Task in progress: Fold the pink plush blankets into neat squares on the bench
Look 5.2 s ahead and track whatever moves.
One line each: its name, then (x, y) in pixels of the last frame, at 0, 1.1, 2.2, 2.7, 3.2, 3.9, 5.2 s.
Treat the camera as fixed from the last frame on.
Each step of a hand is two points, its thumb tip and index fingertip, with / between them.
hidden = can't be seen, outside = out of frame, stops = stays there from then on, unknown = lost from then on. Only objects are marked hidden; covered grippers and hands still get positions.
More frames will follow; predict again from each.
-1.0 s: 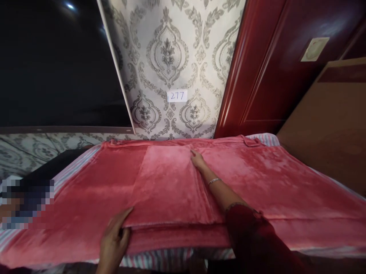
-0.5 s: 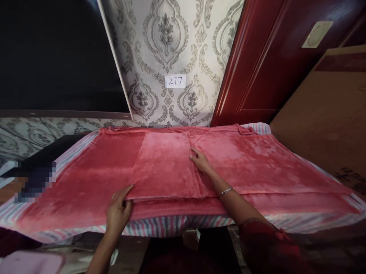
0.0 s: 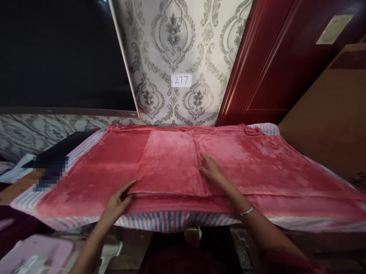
left hand: (130, 191)/(133, 179) (165, 142)/(160, 137) (165, 142)/(162, 137) (165, 141)/(162, 137) (160, 141)/(160, 138) (163, 159)/(159, 150) (164, 184)/(162, 172)
right hand: (199, 167)/(197, 151) (178, 141)/(181, 136) (181, 141)/(185, 136) unknown

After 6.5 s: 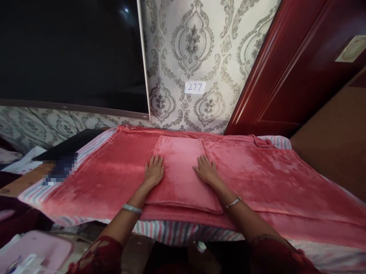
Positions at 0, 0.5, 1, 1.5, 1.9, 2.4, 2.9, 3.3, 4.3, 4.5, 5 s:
left hand: (162, 166)/(162, 158) (170, 152)/(168, 146) (170, 153)/(169, 147) (170, 153)/(169, 147) (171, 154)/(169, 147) (165, 149)/(168, 145) (164, 184)/(160, 172) (158, 179)/(154, 170) unknown
right hand: (195, 166)/(198, 157) (175, 153)/(177, 147) (186, 147)/(190, 142) (189, 144)/(194, 142) (190, 144)/(195, 141) (170, 164)/(171, 155) (167, 184)/(167, 171) (209, 188)/(210, 176) (175, 187)/(169, 167) (180, 175)/(176, 157) (144, 174)/(138, 156)

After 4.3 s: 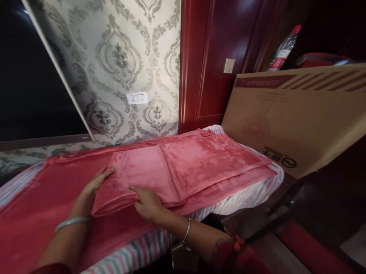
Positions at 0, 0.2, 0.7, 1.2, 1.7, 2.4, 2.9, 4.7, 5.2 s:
pink plush blanket: (184, 167) (180, 165) (161, 172) (156, 185) (159, 180) (159, 180) (156, 175) hidden (157, 177)
right hand: (136, 205)/(127, 187) (138, 189)/(131, 173) (85, 210)/(72, 191) (72, 260)/(72, 242) (122, 232)/(124, 210) (170, 202)/(163, 195) (259, 167)/(256, 160) unknown

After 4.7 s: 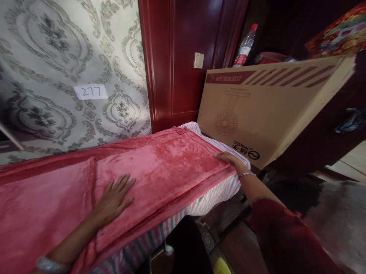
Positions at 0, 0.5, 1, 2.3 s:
pink plush blanket: hidden (125, 186) (127, 184) (113, 202)
left hand: (131, 197)/(134, 181) (126, 191)/(123, 178) (129, 190)/(125, 177) (94, 176)/(107, 174)

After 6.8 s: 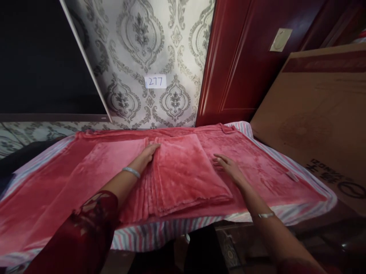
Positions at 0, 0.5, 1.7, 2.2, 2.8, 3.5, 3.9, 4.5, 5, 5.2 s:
pink plush blanket: hidden (164, 175) (162, 178) (161, 175) (162, 172) (159, 176) (157, 171) stops
right hand: (216, 157)/(213, 156) (198, 146)/(198, 147) (185, 145)/(186, 139) (185, 144)/(186, 138) (209, 198)/(202, 184) (212, 200)/(204, 197) (201, 182)/(197, 174) (191, 192)/(189, 178) (161, 176)/(160, 162) (157, 186)/(156, 169)

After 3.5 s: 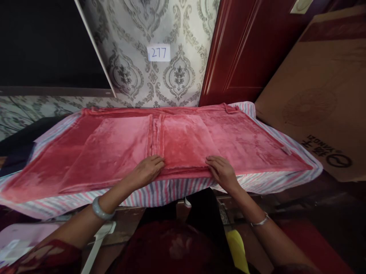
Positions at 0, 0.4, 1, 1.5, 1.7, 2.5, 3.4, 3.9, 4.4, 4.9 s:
left hand: (161, 167)/(165, 168) (172, 150)/(175, 147) (177, 167)/(175, 150) (175, 122)/(174, 115) (172, 125)/(166, 120) (173, 125)/(166, 119) (175, 123)/(170, 115) (178, 129)/(170, 119) stops
right hand: (209, 165)/(202, 163) (200, 150)/(197, 144) (191, 160)/(189, 150) (164, 147)/(163, 135) (161, 155)/(159, 141) (186, 121)/(187, 117) (185, 122)/(186, 115) (185, 124)/(184, 120) (184, 122)/(186, 119) (192, 121)/(194, 118)

